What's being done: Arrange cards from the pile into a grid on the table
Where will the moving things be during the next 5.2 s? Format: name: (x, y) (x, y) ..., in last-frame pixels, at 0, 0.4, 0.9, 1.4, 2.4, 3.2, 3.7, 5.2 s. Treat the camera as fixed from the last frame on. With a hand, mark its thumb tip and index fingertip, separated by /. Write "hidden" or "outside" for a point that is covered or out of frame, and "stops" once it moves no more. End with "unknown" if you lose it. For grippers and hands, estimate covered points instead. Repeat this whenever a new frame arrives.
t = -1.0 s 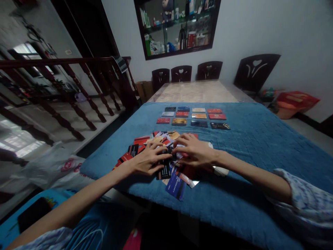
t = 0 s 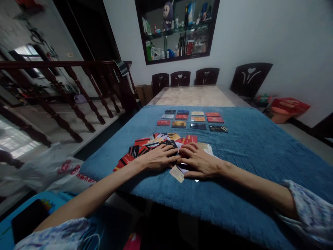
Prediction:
red card with pale lettering: hidden hidden hidden hidden (137, 160) (150, 139) (150, 138) (152, 133)
pile of assorted cards: (168, 153) (169, 151) (172, 150) (172, 150) (177, 146) (180, 141) stops
left hand: (174, 167)/(181, 159) (187, 159)/(195, 150) (199, 150)/(199, 146) (155, 149)/(159, 143) (134, 168)/(142, 155) (147, 144)/(153, 138) (148, 142)/(151, 139) (147, 132)/(150, 132)
right hand: (183, 177)/(177, 163) (197, 164)/(190, 153) (210, 149)/(204, 143) (187, 154)/(181, 144) (146, 167)/(142, 155) (154, 145)/(157, 139) (154, 141)/(154, 139) (159, 134)/(152, 128)

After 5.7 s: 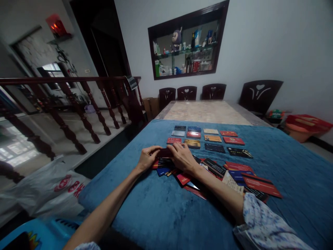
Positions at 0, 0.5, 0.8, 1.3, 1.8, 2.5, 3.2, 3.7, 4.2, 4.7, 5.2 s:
red card with pale lettering: (164, 152) (167, 147) (168, 144) (170, 141) (173, 140) stops
left hand: (159, 150)/(162, 149) (161, 146)/(164, 144) (162, 150)/(164, 138) (163, 145)/(168, 137) (167, 144)/(170, 140) (168, 144)/(170, 142) (165, 144)/(168, 141) (153, 152)/(156, 152) (146, 170)/(149, 160) (145, 171)/(150, 162) (145, 160)/(146, 162)
right hand: (170, 154)/(166, 148) (175, 148)/(171, 143) (176, 147)/(173, 140) (177, 147)/(177, 141) (180, 144)/(179, 140) (181, 143)/(180, 141) (180, 145)/(180, 141) (168, 149)/(165, 147) (156, 169)/(156, 160) (156, 172)/(156, 164) (157, 158)/(158, 162)

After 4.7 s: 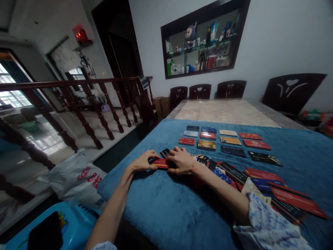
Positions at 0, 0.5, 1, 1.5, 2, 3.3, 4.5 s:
red card with pale lettering: (160, 162) (162, 157) (163, 155) (164, 153) (165, 149) (182, 139) (186, 140)
left hand: (157, 168)/(161, 160) (157, 158)/(158, 160) (157, 157)/(161, 155) (157, 154)/(161, 151) (159, 151)/(162, 146) (174, 144)/(179, 136) (179, 144)/(183, 141)
right hand: (168, 171)/(168, 163) (168, 157)/(170, 161) (174, 154)/(169, 151) (172, 154)/(167, 149) (174, 150)/(168, 145) (188, 144)/(187, 138) (194, 145)/(193, 142)

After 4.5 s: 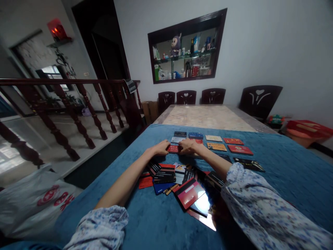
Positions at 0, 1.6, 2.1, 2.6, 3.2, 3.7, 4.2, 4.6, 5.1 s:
black card with white text: (154, 169) (154, 169) (154, 169) (152, 169) (150, 168) (150, 168) (150, 166) (152, 160) (153, 160)
left hand: (167, 153)/(170, 149) (165, 153)/(170, 151) (155, 153)/(163, 146) (147, 162)/(154, 159) (142, 170)/(154, 163) (146, 171)/(154, 163) (147, 165)/(150, 164) (148, 161)/(150, 158) (148, 162)/(153, 156)
right hand: (182, 154)/(181, 150) (181, 156)/(180, 150) (177, 152)/(178, 145) (162, 162)/(160, 157) (150, 180)/(158, 168) (151, 178)/(157, 168) (157, 166)/(156, 166) (161, 161)/(154, 154) (164, 163)/(156, 155)

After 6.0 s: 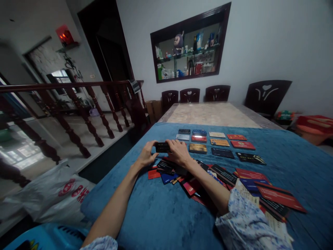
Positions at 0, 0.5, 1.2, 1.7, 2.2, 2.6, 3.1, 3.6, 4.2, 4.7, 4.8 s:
black card with white text: (162, 147) (164, 145) (174, 139) (180, 132) (184, 128) stops
left hand: (157, 153)/(158, 143) (160, 151)/(160, 141) (168, 144)/(170, 135) (175, 137)/(177, 130) (178, 132)/(181, 128) (178, 132)/(181, 130) (179, 133)/(182, 132) (179, 134)/(182, 133) (179, 134)/(181, 133) (176, 131)/(181, 127) (176, 131)/(180, 127)
right hand: (170, 151)/(166, 143) (172, 146)/(169, 141) (180, 143)/(179, 136) (186, 137)/(185, 131) (190, 133)/(188, 129) (190, 133)/(188, 128) (190, 133)/(190, 130) (192, 134)/(190, 132) (191, 134)/(190, 133) (191, 133)/(190, 130) (191, 132)/(190, 129)

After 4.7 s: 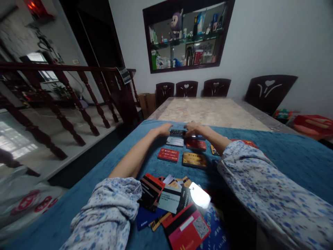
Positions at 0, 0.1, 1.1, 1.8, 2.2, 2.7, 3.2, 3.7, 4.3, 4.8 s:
pink-red card with black stripe and QR code: (187, 228) (187, 228) (187, 228) (187, 228) (187, 228) (184, 212) (183, 210) (183, 195) (183, 186) (188, 189)
pile of assorted cards: (183, 210) (183, 210) (183, 210) (221, 238) (222, 239) (222, 245) stops
left hand: (167, 133)/(173, 128) (166, 133)/(173, 127) (162, 154)/(166, 156) (174, 184)/(179, 188) (174, 192)/(181, 198) (187, 228)/(184, 209) (180, 221)/(186, 209) (178, 208)/(182, 210) (167, 196)/(182, 188) (181, 194)/(186, 193)
right hand: (185, 137)/(185, 132) (186, 135)/(184, 130) (187, 153)/(188, 156) (199, 222)/(188, 207) (201, 236)/(183, 212) (197, 224)/(190, 202) (198, 226)/(188, 201) (198, 195)/(190, 194) (198, 188)/(188, 179) (195, 190)/(188, 183)

